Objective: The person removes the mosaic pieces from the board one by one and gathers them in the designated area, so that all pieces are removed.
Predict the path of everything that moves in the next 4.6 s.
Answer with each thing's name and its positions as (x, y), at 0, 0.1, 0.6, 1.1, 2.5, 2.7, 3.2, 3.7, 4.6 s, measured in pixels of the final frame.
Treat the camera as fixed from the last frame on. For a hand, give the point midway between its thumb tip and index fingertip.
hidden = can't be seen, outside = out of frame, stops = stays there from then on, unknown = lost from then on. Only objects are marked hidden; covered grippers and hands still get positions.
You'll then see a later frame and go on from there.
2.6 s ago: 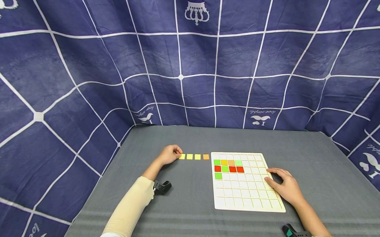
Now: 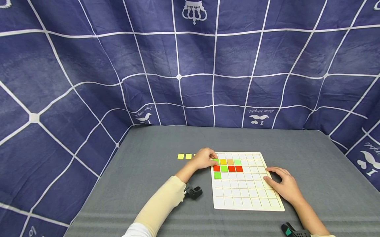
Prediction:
bright green mosaic tile: (217, 162) (217, 162) (217, 162) (212, 159) (205, 165) stops
left hand: (216, 163) (216, 163) (215, 161) (210, 158) (204, 164) (204, 164) (204, 164) (204, 164) (215, 161)

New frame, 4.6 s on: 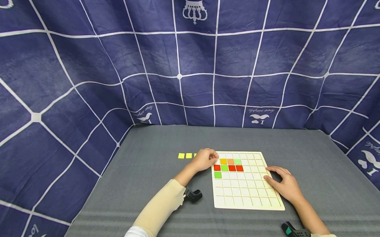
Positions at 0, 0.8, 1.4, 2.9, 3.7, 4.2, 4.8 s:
amber mosaic tile: (223, 161) (223, 161) (225, 161) (214, 160) (199, 161) (197, 164) (197, 165)
left hand: (216, 161) (224, 162) (225, 162) (214, 158) (198, 159) (196, 163) (196, 164)

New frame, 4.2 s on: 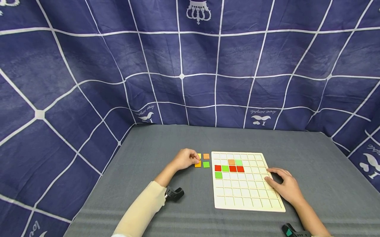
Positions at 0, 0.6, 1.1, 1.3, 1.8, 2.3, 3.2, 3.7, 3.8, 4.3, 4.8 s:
left hand: (197, 163) (197, 164) (197, 163) (197, 163) (198, 162) (202, 161) (217, 161) (223, 162) (225, 162) (230, 163) (232, 163)

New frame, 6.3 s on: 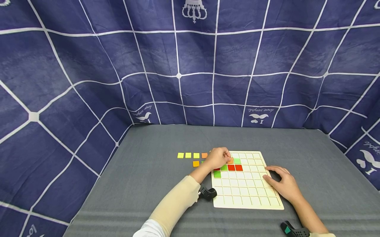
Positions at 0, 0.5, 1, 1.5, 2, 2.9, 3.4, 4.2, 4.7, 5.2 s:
salmon orange mosaic tile: (230, 161) (227, 160) (218, 160) (206, 160) (201, 161) (191, 162) (188, 164) stops
left hand: (230, 160) (226, 159) (216, 158) (205, 159) (199, 159) (189, 160) (186, 162) (185, 162) (192, 160) (203, 159)

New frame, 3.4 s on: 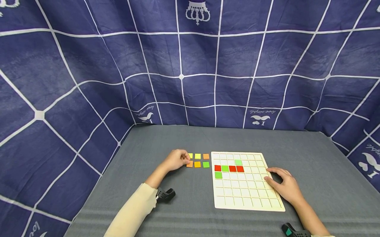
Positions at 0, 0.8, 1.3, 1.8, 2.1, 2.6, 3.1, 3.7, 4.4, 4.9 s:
left hand: (187, 163) (187, 162) (194, 160) (205, 160) (210, 160) (223, 161) (232, 163) (238, 163) stops

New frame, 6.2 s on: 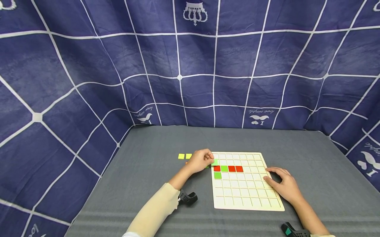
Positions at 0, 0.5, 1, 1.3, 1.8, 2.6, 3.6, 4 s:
mint green mosaic tile: (214, 163) (207, 162) (198, 162) (194, 162) (188, 163) (179, 164) stops
left hand: (212, 161) (204, 162) (195, 162) (191, 162) (184, 162) (175, 163) (176, 163) (184, 162)

